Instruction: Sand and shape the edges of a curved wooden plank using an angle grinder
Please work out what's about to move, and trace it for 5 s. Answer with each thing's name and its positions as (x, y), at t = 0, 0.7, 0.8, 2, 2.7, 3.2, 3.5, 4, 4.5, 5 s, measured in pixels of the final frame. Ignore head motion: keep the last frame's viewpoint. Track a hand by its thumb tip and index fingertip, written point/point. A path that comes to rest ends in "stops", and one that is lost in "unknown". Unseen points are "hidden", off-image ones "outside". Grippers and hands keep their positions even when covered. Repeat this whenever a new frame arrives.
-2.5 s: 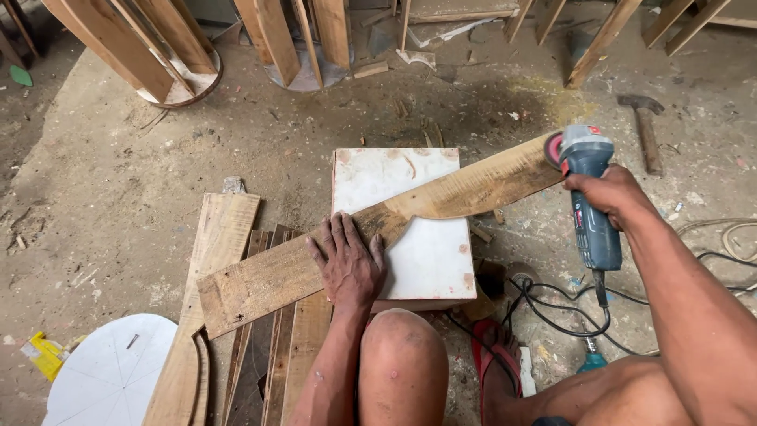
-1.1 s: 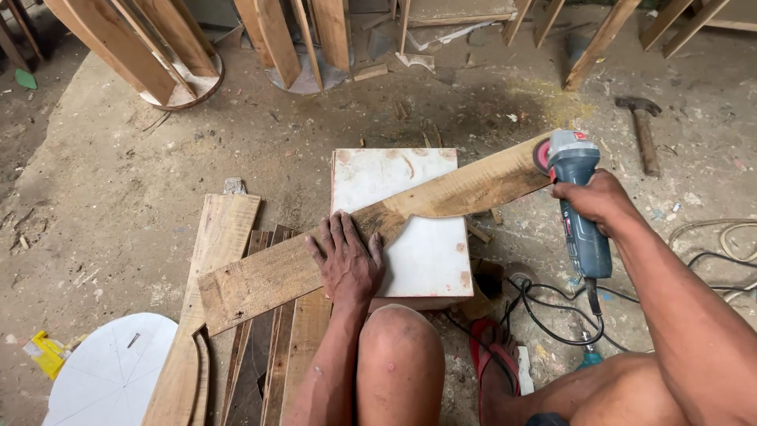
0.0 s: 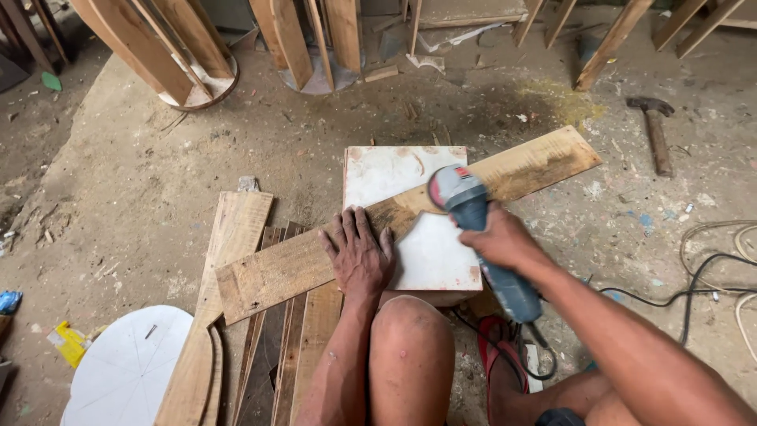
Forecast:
blue angle grinder: (483, 239) (589, 213) (598, 211) (585, 200) (586, 185) (563, 206) (502, 234) (573, 224) (601, 224) (507, 246)
right hand: (455, 243)/(479, 226) (557, 206)/(577, 202) (574, 198)/(585, 197) (557, 192)/(572, 190) (569, 174)/(575, 179) (534, 201)/(553, 193) (466, 237)/(489, 221) (532, 220)/(559, 215) (577, 216)/(587, 214) (477, 247)/(502, 230)

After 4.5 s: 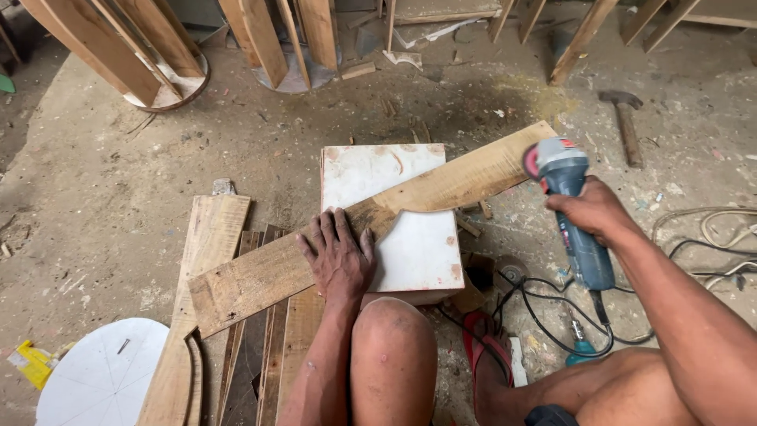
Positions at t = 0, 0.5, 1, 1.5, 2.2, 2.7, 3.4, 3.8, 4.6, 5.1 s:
blue angle grinder: (575, 213) (485, 239) (517, 235) (596, 216) (484, 247) (543, 235) (515, 239) (582, 209) (474, 233) (573, 187)
right hand: (552, 206)/(562, 204) (455, 241)/(480, 223) (484, 231)/(506, 218) (571, 207)/(580, 207) (449, 245)/(475, 229) (510, 229)/(537, 216) (481, 232)/(509, 219) (547, 202)/(579, 197) (447, 229)/(469, 213) (545, 181)/(564, 181)

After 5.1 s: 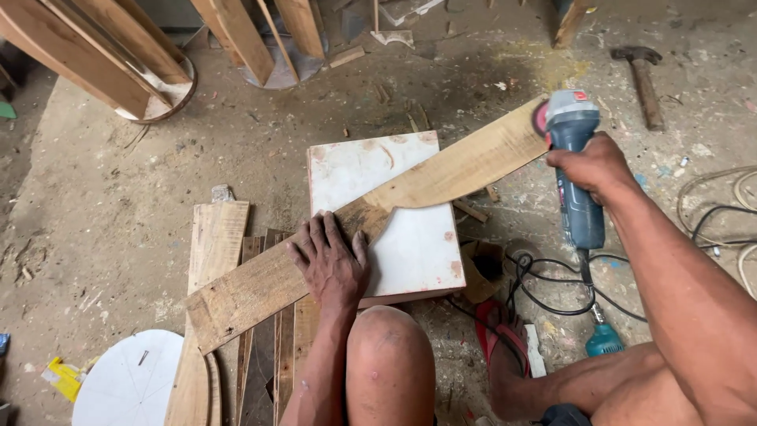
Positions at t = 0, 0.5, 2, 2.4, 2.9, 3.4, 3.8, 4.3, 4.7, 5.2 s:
blue angle grinder: (576, 169) (477, 220) (561, 191) (621, 171) (632, 169) (615, 183) (615, 178) (604, 161) (578, 157) (588, 147)
right hand: (544, 166)/(567, 163) (445, 224)/(472, 199) (520, 194)/(549, 180) (598, 162)/(611, 165) (611, 158)/(620, 158) (593, 175)/(604, 173) (589, 169)/(603, 171) (582, 150)/(592, 153) (553, 151)/(564, 148) (568, 137)/(581, 141)

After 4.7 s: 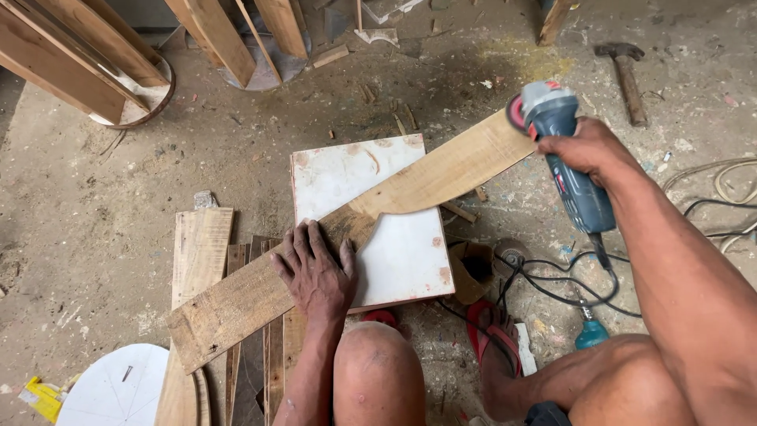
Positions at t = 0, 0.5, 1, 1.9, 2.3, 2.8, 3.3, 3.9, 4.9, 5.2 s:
blue angle grinder: (567, 157) (576, 148) (609, 175) (536, 168) (448, 218) (435, 225) (459, 214) (421, 236) (303, 286) (310, 276)
curved wooden plank: (363, 212) (364, 211) (363, 214) (362, 216) (370, 216) (380, 204) (439, 191) (427, 189) (412, 186) (411, 192)
left hand: (348, 244)/(309, 225) (349, 242)/(310, 224) (349, 242)/(309, 224) (350, 241)/(307, 223) (348, 250)/(302, 224) (230, 300)/(183, 318) (281, 263)/(247, 273) (278, 290)/(247, 263) (270, 290)/(277, 276) (270, 291)/(276, 278)
right hand: (542, 152)/(553, 148) (556, 137)/(570, 141) (587, 160)/(598, 166) (507, 165)/(523, 156) (416, 224)/(441, 199) (403, 234)/(429, 206) (428, 216)/(450, 202) (384, 246)/(415, 216) (263, 306)/(292, 261) (273, 294)/(301, 252)

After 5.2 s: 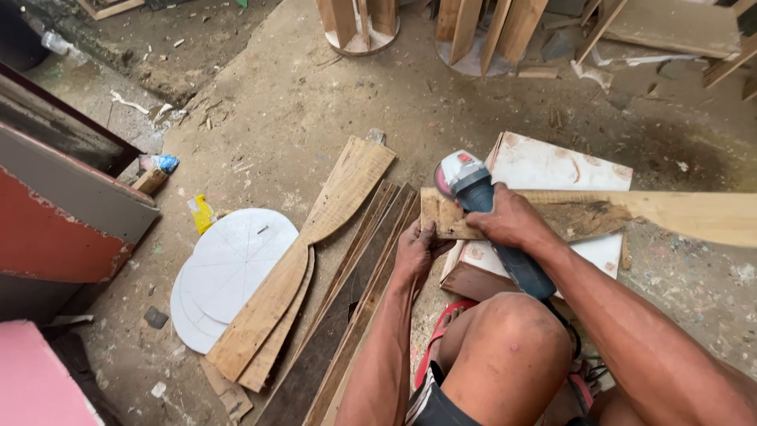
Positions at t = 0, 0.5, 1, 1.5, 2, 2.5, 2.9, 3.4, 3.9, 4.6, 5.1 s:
blue angle grinder: (493, 224) (481, 214) (513, 223) (620, 238) (659, 246) (516, 226) (563, 229) (703, 242) (677, 250) (554, 244) (718, 268)
curved wooden plank: (619, 207) (624, 204) (627, 207) (643, 207) (644, 214) (633, 208) (648, 209) (647, 205) (687, 211) (688, 207) (681, 214)
left hand: (431, 220)/(436, 213) (433, 218)/(437, 211) (435, 218)/(437, 209) (435, 220)/(436, 209) (435, 219)/(437, 210) (432, 220)/(434, 211) (437, 218)/(436, 208) (437, 217)/(439, 207) (482, 211)/(464, 208) (471, 211)/(462, 206) (467, 223)/(458, 211)
right hand: (462, 219)/(489, 202) (449, 214)/(476, 196) (482, 221)/(507, 205) (585, 226)/(616, 219) (642, 229)/(662, 232) (488, 225)/(510, 209) (532, 224)/(555, 210) (663, 226)/(692, 230) (646, 233)/(673, 232) (528, 240)/(554, 224) (685, 253)/(714, 255)

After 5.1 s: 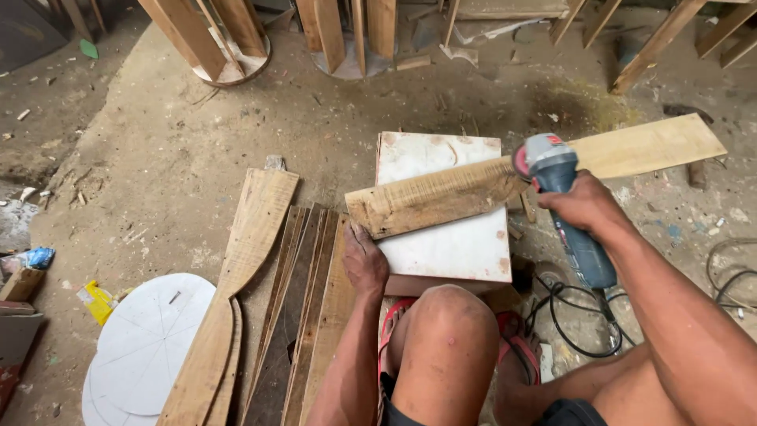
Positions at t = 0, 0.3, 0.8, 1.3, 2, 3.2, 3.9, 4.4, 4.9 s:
blue angle grinder: (567, 211) (546, 215) (473, 224) (574, 203) (446, 222) (456, 249) (555, 226) (457, 257) (558, 230)
right hand: (539, 206)/(562, 200) (516, 213)/(535, 202) (442, 223)/(465, 205) (549, 195)/(561, 201) (413, 222)/(441, 202) (424, 248)/(448, 224) (526, 222)/(540, 217) (425, 260)/(449, 236) (520, 227)/(548, 215)

